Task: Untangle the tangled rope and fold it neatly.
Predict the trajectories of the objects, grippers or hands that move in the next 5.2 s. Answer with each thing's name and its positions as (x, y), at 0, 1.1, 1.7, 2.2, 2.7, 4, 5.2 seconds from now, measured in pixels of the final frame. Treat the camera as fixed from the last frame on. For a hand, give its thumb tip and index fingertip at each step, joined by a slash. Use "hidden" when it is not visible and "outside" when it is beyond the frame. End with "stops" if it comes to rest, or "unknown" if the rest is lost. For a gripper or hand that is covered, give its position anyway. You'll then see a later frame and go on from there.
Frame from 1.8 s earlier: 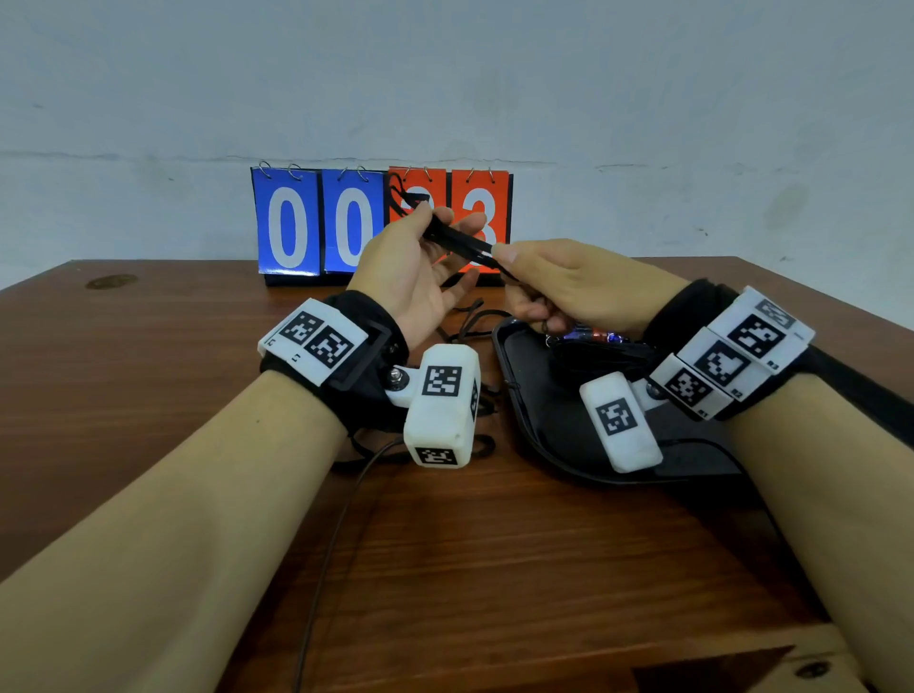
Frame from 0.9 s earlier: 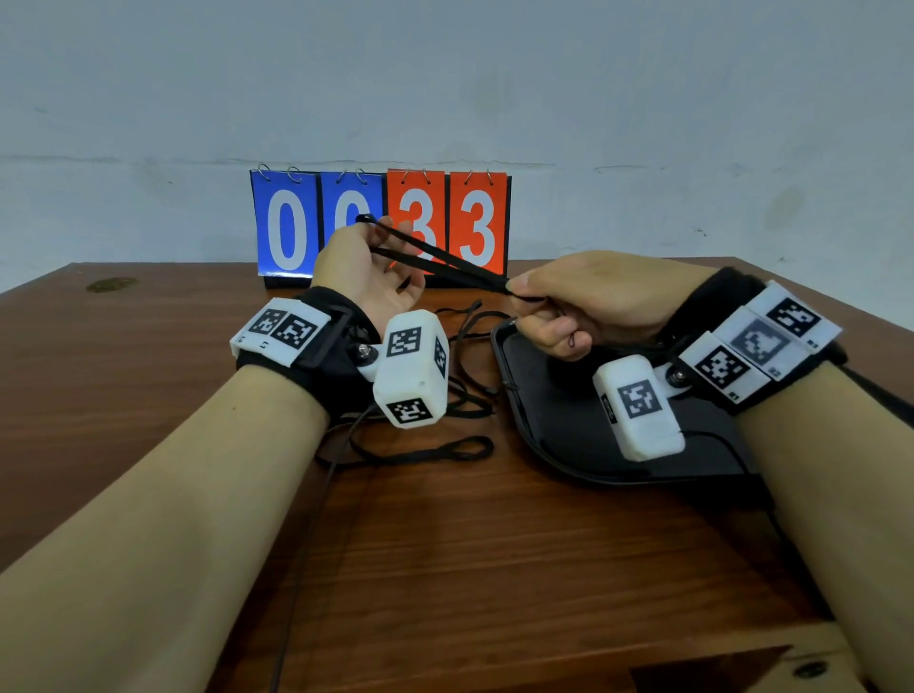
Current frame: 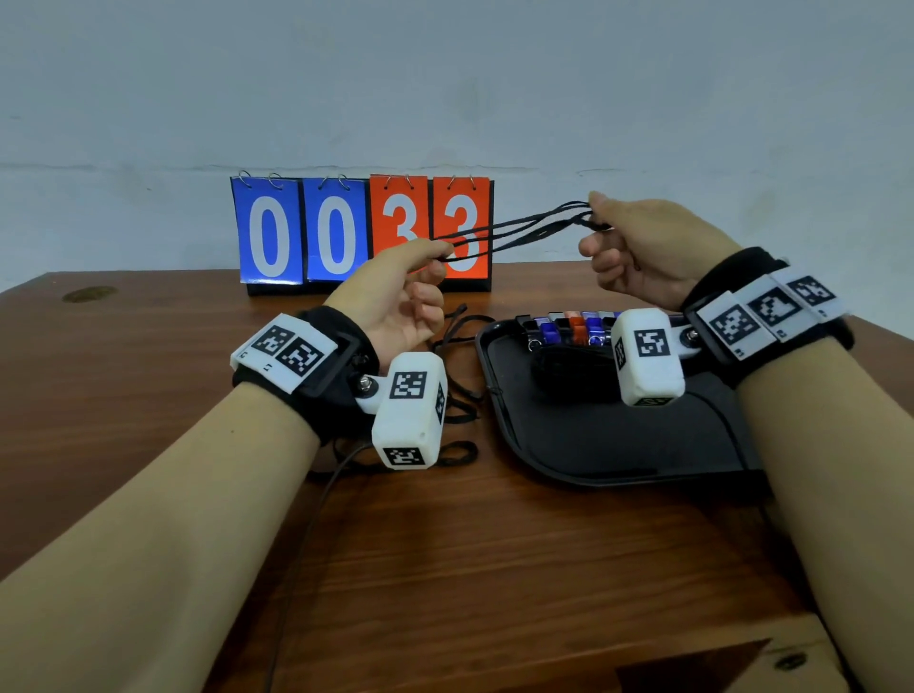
black rope: (520, 230) (578, 344) (591, 352) hidden hidden hidden hidden
black rope: (451, 329) (451, 329) (451, 329) (451, 329) (451, 329) (479, 297) (469, 299)
left hand: (452, 249)/(443, 252) (522, 340)/(521, 351) (521, 353)/(518, 364) (480, 329)/(480, 339) (487, 347)/(479, 386) (463, 274)/(466, 296) (470, 238)/(478, 259)
right hand: (592, 195)/(599, 218) (629, 305)/(667, 316) (645, 330)/(688, 327) (623, 287)/(649, 312) (564, 287)/(580, 313) (503, 282)/(505, 303) (480, 303)/(497, 321)

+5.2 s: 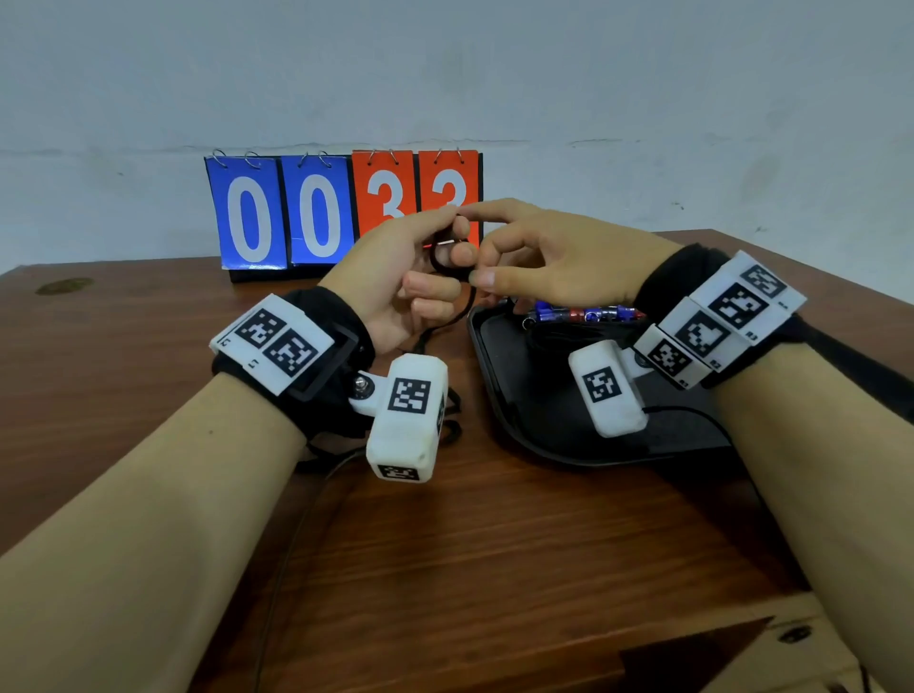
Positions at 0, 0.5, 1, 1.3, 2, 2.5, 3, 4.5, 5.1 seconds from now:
black rope: (457, 274) (460, 263) (434, 238) (422, 235) (414, 237) (413, 244) (463, 223) (554, 252) (581, 326)
left hand: (457, 210)/(465, 232) (438, 192)/(453, 210) (376, 177)/(385, 186) (366, 181)/(373, 186) (350, 197)/(362, 199) (354, 197)/(364, 200) (383, 205)/(381, 218) (452, 263)/(469, 254) (519, 320)/(525, 334)
right hand: (469, 279)/(488, 297) (471, 279)/(482, 294) (472, 276)/(488, 296) (474, 277)/(489, 297) (478, 270)/(486, 292) (486, 265)/(482, 288) (545, 218)/(510, 221) (619, 130)/(653, 227) (631, 284)/(665, 324)

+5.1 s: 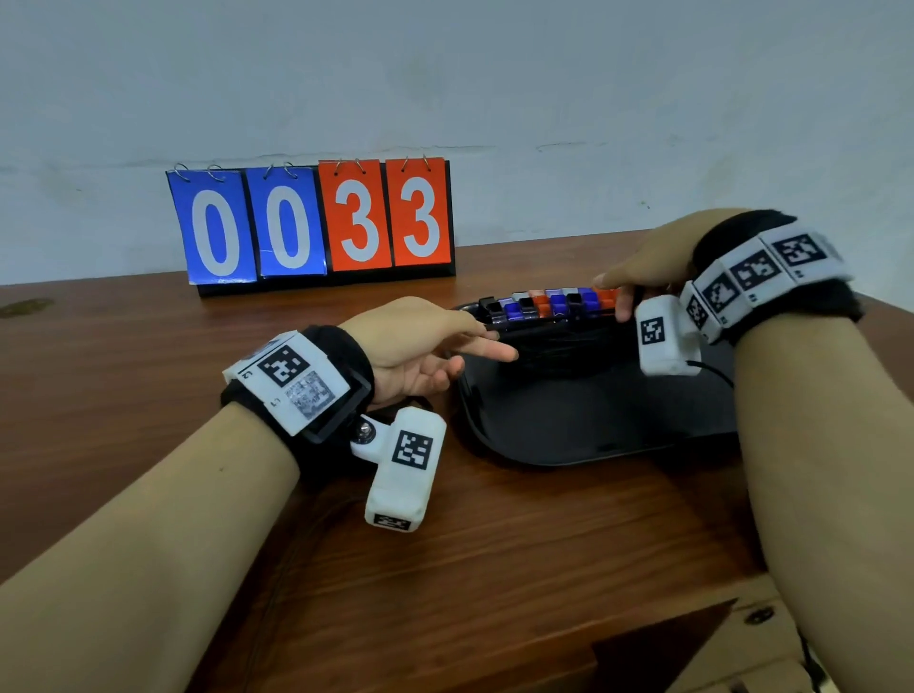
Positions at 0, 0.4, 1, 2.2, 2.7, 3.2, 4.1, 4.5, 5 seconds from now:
black rope: (338, 464) (338, 464) (338, 464) (407, 405) (411, 358) (412, 355) (410, 295) (417, 289) (435, 307)
left hand: (487, 325)/(495, 339) (487, 323)/(487, 327) (457, 304)/(468, 312) (434, 303)/(427, 338) (407, 251)/(431, 274) (424, 240)/(429, 243) (400, 213)/(403, 231) (392, 195)/(401, 220) (387, 210)/(394, 226)
right hand: (597, 286)/(630, 324) (599, 291)/(623, 329) (567, 265)/(581, 295) (433, 289)/(426, 317) (427, 274)/(449, 302) (436, 259)/(443, 293) (452, 220)/(458, 242) (430, 247)/(432, 277) (421, 252)/(431, 281)

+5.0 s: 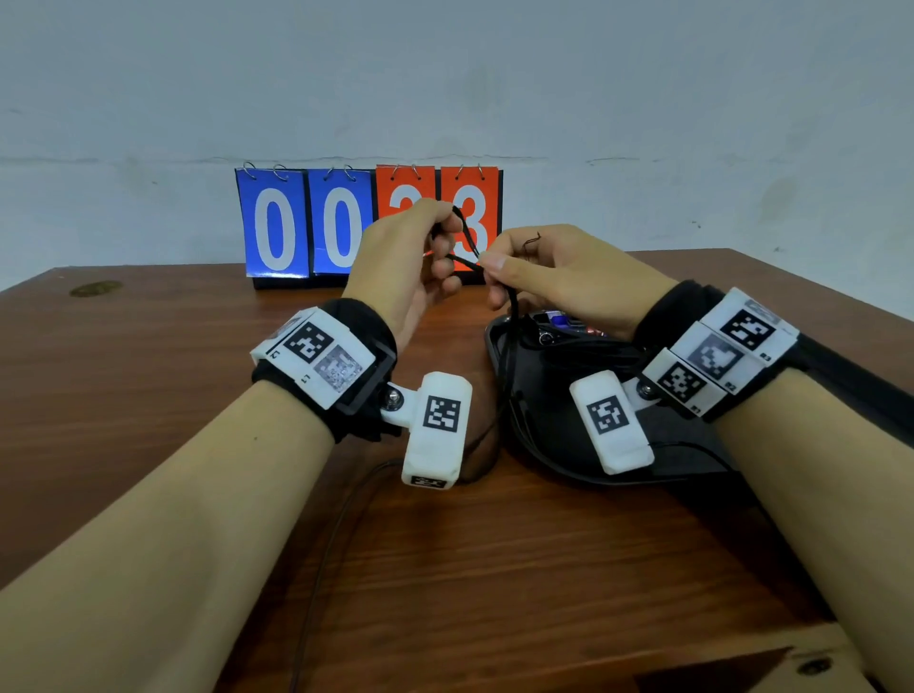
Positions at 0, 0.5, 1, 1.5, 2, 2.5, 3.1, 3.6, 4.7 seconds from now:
black rope: (511, 314) (525, 301) (498, 259) (518, 250) (511, 252) (491, 241) (507, 238) (531, 243) (596, 345)
left hand: (451, 216)/(458, 232) (427, 223)/(427, 240) (455, 223)/(451, 251) (504, 250)/(467, 290) (492, 238)/(476, 266) (428, 215)/(437, 231) (443, 218)/(454, 234) (473, 241)/(468, 248) (541, 355)/(529, 374)
right hand: (482, 259)/(488, 288) (487, 244)/(506, 282) (520, 234)/(545, 266) (541, 221)/(566, 256) (532, 229)/(553, 264) (535, 228)/(548, 261) (572, 219)/(571, 248) (601, 219)/(609, 251) (658, 323)/(678, 325)

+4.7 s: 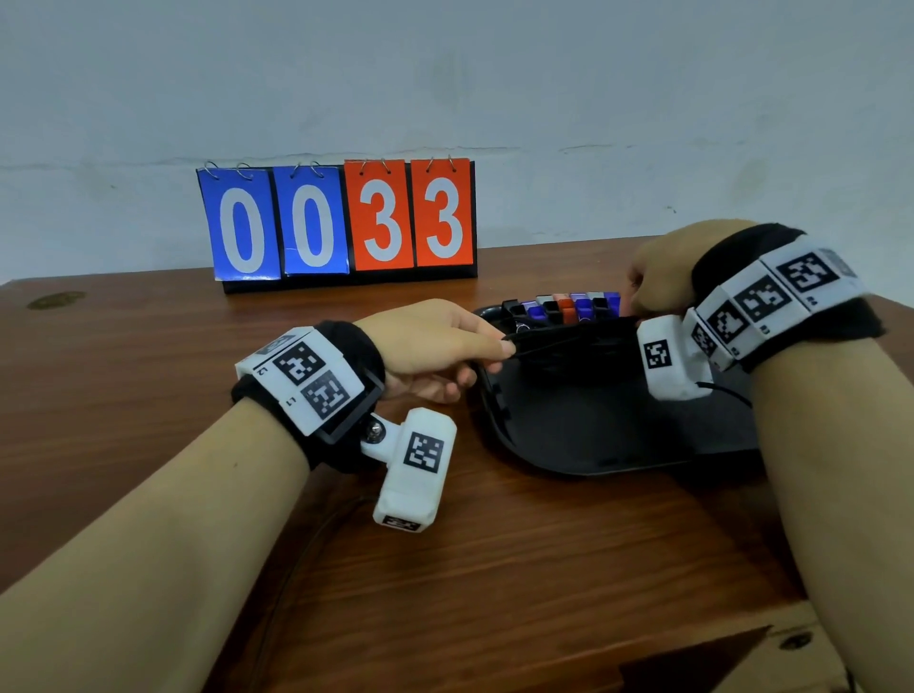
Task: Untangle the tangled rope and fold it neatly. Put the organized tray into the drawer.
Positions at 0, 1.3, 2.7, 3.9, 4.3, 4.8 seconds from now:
left hand: (516, 348)/(505, 368) (409, 283)/(415, 299) (298, 371)/(316, 386) outside outside outside
right hand: (634, 310)/(654, 311) (442, 276)/(435, 303) (463, 289)/(461, 307) outside outside outside

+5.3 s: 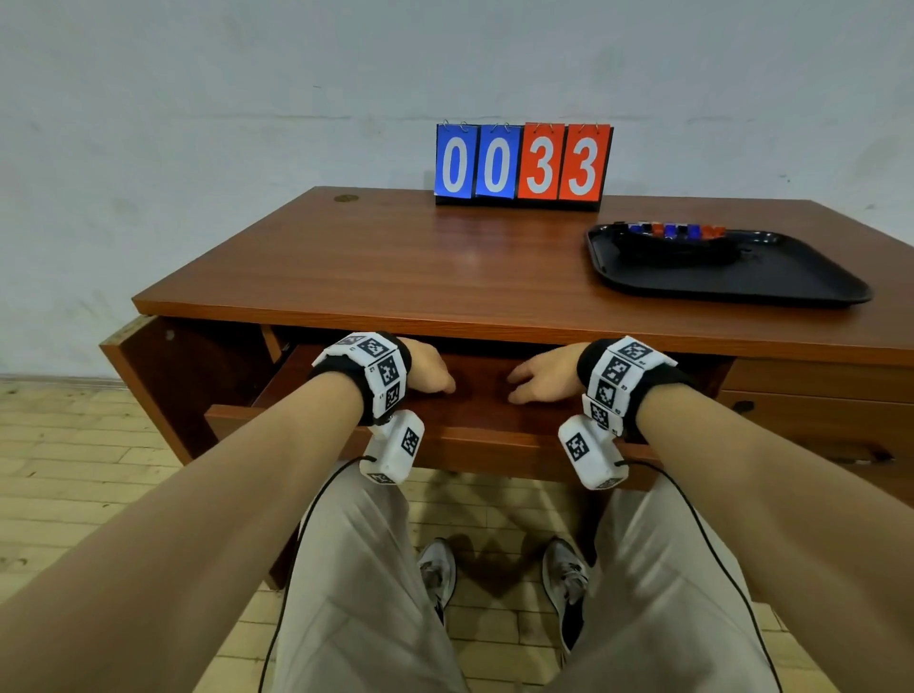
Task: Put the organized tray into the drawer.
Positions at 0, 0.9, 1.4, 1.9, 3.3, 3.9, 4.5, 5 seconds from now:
black plastic tray: (723, 263) (723, 263) (723, 263) (723, 263) (721, 262) (690, 280) (656, 290) (653, 289)
wide wooden drawer: (464, 407) (466, 434) (471, 456) (462, 470) (460, 458) stops
left hand: (456, 385)/(441, 379) (448, 386)/(443, 366) (451, 395)/(448, 375) (465, 381)/(458, 378) (533, 318)/(540, 341) (544, 291)/(541, 313) (543, 270)/(533, 284) (558, 286)/(538, 299)
right hand: (509, 393)/(514, 375) (504, 428)/(506, 399) (507, 404)/(510, 374) (507, 424)/(501, 378) (581, 313)/(613, 288) (557, 326)/(571, 300) (699, 289)/(717, 276) (756, 309)/(807, 295)

